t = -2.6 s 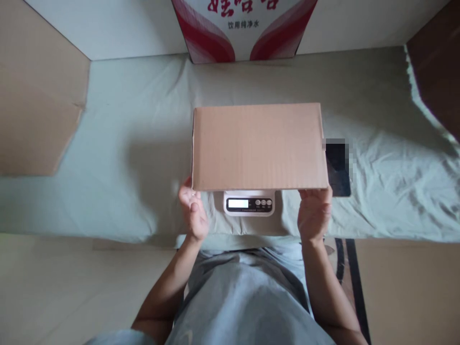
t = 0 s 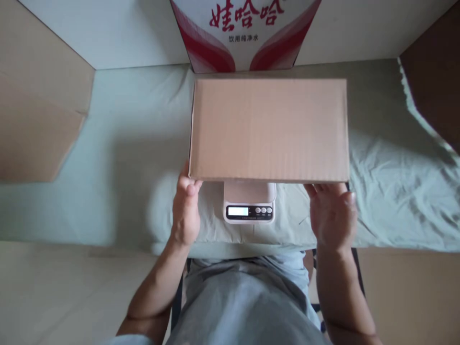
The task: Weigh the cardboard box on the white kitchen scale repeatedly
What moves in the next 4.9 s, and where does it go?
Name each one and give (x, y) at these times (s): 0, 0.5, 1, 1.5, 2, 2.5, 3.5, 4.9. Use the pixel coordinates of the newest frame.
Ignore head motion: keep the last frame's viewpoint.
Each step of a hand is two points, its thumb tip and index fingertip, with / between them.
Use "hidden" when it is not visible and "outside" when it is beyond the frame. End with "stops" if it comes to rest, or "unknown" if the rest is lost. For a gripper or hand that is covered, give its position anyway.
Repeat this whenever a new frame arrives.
plain brown cardboard box: (270, 130) (263, 162) (264, 162) (264, 161) (268, 84) (257, 112) (262, 93) (263, 164)
left hand: (189, 188)/(199, 168) (194, 206)/(198, 184) (189, 201)/(195, 182) (196, 210)/(202, 193) (199, 151)/(197, 132) (209, 148)/(204, 135) (199, 144)/(203, 128) (196, 211)/(192, 189)
right hand: (355, 191)/(316, 169) (337, 216)/(313, 196) (345, 215)/(321, 187) (337, 214)/(312, 191) (332, 154)/(314, 132) (307, 149)/(302, 133) (324, 150)/(301, 128) (336, 219)/(324, 187)

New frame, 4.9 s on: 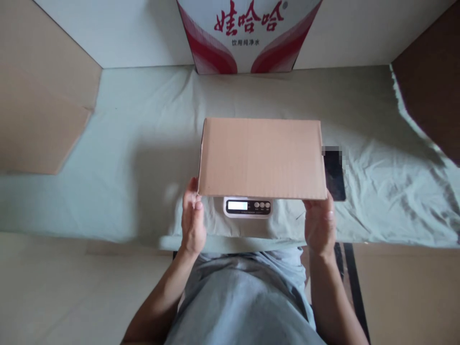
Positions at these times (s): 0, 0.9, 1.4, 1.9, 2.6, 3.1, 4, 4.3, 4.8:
plain brown cardboard box: (262, 158) (263, 156) (274, 84) (258, 111) (266, 93) (264, 149) (263, 152) (263, 151) (279, 87)
left hand: (198, 202)/(195, 181) (198, 206)/(203, 186) (215, 136)/(213, 119) (210, 143)/(208, 132) (200, 126)/(207, 118) unknown
right hand: (331, 211)/(320, 181) (330, 212)/(318, 188) (329, 145)/(317, 123) (310, 144)/(297, 134) (328, 127)/(306, 119) (333, 187)/(313, 171) (344, 194)/(321, 176) (343, 197)/(320, 177) (346, 158)/(332, 136)

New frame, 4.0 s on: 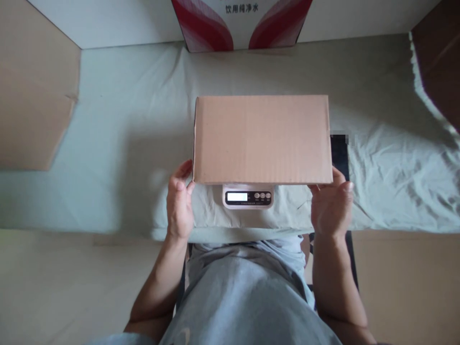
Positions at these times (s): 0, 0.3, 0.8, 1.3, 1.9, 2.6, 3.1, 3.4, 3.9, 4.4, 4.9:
plain brown cardboard box: (263, 139) (263, 138) (282, 55) (258, 92) (257, 94) (268, 115) (260, 143) (260, 142) (260, 142) (285, 70) (259, 80)
left hand: (180, 183)/(187, 166) (184, 189)/(189, 168) (192, 145)/(189, 112) (204, 125)/(204, 112) (191, 124)/(199, 119) (185, 171)/(194, 147) (189, 188)/(196, 166) (180, 188)/(186, 168) (180, 192)/(189, 171) (181, 170)/(193, 153) (200, 120)/(205, 113)
right hand: (351, 183)/(325, 164) (350, 185)/(325, 164) (358, 142)/(343, 117) unknown

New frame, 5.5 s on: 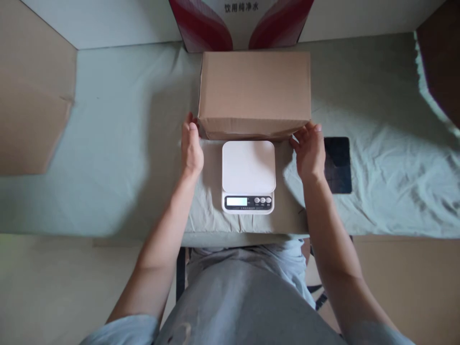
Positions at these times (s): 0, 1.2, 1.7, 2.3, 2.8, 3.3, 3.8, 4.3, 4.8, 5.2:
plain brown cardboard box: (255, 94) (261, 142) (258, 148) (258, 147) (266, 124) (264, 85) (259, 93) (272, 70) (262, 148) (262, 150)
left hand: (191, 125)/(193, 113) (180, 193)/(187, 164) (179, 194)/(189, 167) (170, 193)/(183, 170) (179, 190)/(200, 176) (195, 126)/(207, 112) (191, 125)/(194, 112) (188, 123)/(204, 108) (184, 190)/(193, 168) (186, 193)/(193, 173)
right hand: (321, 124)/(299, 119) (338, 194)/(313, 167) (337, 195)/(310, 170) (343, 193)/(317, 169) (353, 188)/(320, 164) (329, 123)/(305, 115) (330, 120)/(308, 110) (352, 115)/(313, 111) (343, 192)/(316, 169) (340, 195)/(310, 172)

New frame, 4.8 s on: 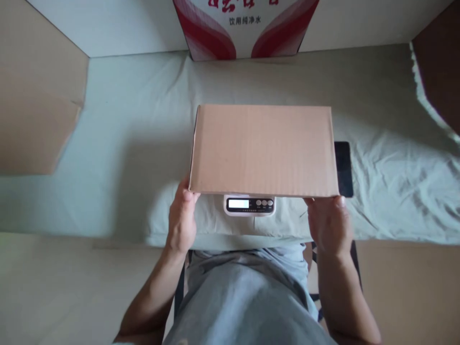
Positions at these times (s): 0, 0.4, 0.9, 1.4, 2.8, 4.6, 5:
plain brown cardboard box: (264, 150) (263, 153) (262, 151) (264, 148) (256, 98) (262, 144) (262, 141)
left hand: (187, 191)/(197, 169) (189, 194)/(196, 175) (188, 190)/(196, 176) (190, 201)/(204, 182) unknown
right hand: (343, 194)/(316, 171) (340, 197)/(310, 175) (330, 190)/(311, 175) (347, 202)/(317, 181) (320, 124)/(290, 122) (343, 195)/(315, 173) (342, 195)/(313, 177)

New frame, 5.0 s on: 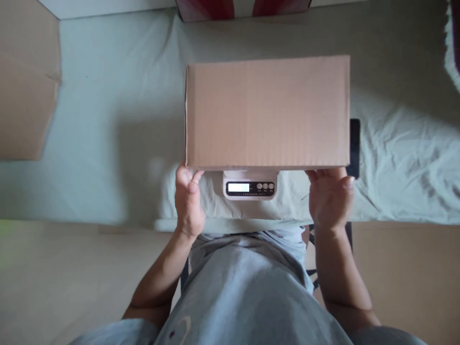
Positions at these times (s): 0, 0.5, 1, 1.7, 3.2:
plain brown cardboard box: (267, 113) (279, 19) (263, 65) (287, 9) (266, 123)
left hand: (192, 184)/(201, 167) (191, 99)/(200, 83) (197, 112)/(200, 98) (181, 97)/(190, 68) (187, 175)/(189, 161)
right hand: (355, 174)/(322, 156) (362, 88)/(325, 82) (335, 103)/(307, 98) (389, 87)/(337, 91) (340, 177)/(315, 165)

